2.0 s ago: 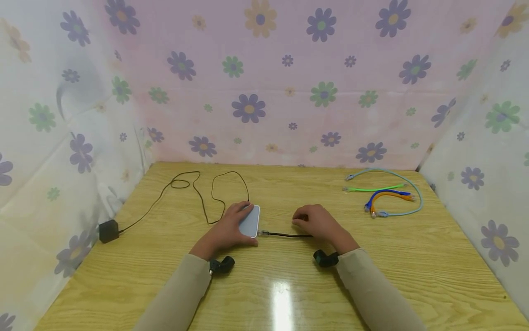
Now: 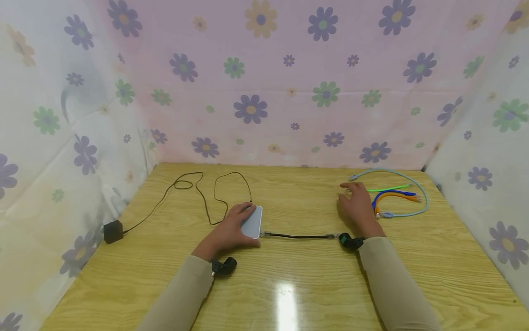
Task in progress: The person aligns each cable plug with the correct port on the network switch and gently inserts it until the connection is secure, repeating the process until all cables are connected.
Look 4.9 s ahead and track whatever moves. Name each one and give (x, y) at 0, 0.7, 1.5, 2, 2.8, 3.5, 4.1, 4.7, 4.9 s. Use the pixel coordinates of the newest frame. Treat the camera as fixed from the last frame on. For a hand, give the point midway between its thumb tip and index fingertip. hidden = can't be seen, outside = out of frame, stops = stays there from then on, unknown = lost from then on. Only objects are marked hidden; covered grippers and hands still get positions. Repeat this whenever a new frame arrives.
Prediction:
green ethernet cable: (379, 190) (380, 190) (382, 190) (377, 192) (363, 191) (362, 192) (342, 198) (336, 205) (334, 208)
right hand: (334, 190) (346, 188) (348, 191) (340, 194) (327, 194) (321, 193) (314, 200) (306, 205) (304, 207)

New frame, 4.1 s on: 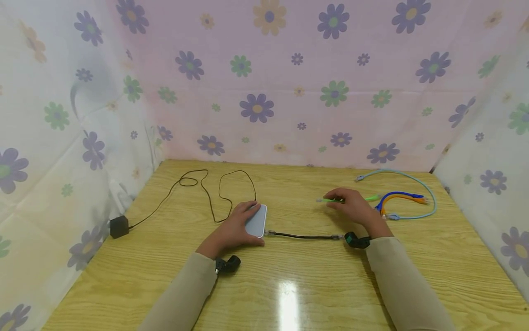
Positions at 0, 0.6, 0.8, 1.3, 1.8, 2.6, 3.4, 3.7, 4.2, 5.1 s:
green ethernet cable: (348, 200) (342, 206) (340, 209) (337, 214) (333, 217) (324, 221) (316, 225) (313, 226) (309, 228) (307, 229)
right hand: (320, 201) (311, 207) (309, 209) (304, 213) (298, 216) (288, 221) (278, 224) (276, 225) (272, 227) (270, 228)

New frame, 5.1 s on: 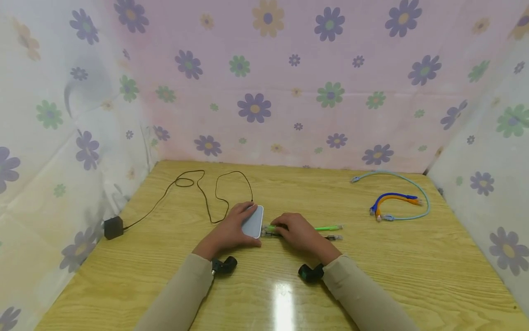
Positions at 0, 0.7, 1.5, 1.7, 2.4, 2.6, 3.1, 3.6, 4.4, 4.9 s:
right hand: (267, 227) (266, 228) (265, 228) (266, 228) (265, 228) (265, 228) (263, 228) (264, 228) (273, 230) (284, 228)

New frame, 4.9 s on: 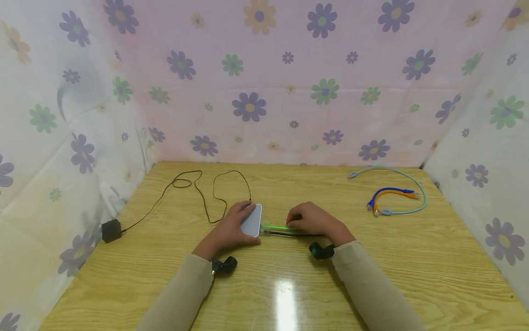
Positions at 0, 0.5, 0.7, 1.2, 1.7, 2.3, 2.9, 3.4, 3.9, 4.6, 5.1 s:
right hand: (281, 226) (291, 219) (295, 216) (304, 209) (314, 201) (335, 193) (352, 192) (361, 196) (364, 199) (361, 200) (355, 199)

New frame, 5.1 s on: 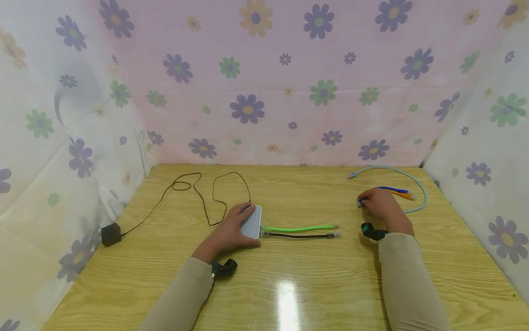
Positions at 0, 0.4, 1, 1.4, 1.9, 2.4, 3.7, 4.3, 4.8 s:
dark blue ethernet cable: (384, 188) (378, 186) (370, 186) (358, 185) (347, 185) (341, 189) (324, 196) (309, 208) (305, 214)
right hand: (355, 199) (352, 201) (343, 201) (333, 199) (319, 201) (310, 205) (296, 204) (283, 213) (279, 217)

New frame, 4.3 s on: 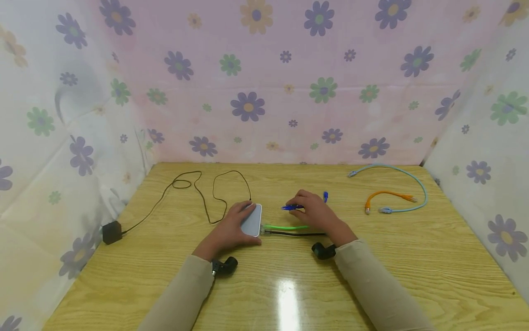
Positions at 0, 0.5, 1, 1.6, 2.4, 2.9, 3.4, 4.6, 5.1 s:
dark blue ethernet cable: (308, 205) (304, 211) (302, 214) (297, 217) (295, 218) stops
right hand: (283, 211) (279, 215) (274, 218) (267, 220) (264, 220) stops

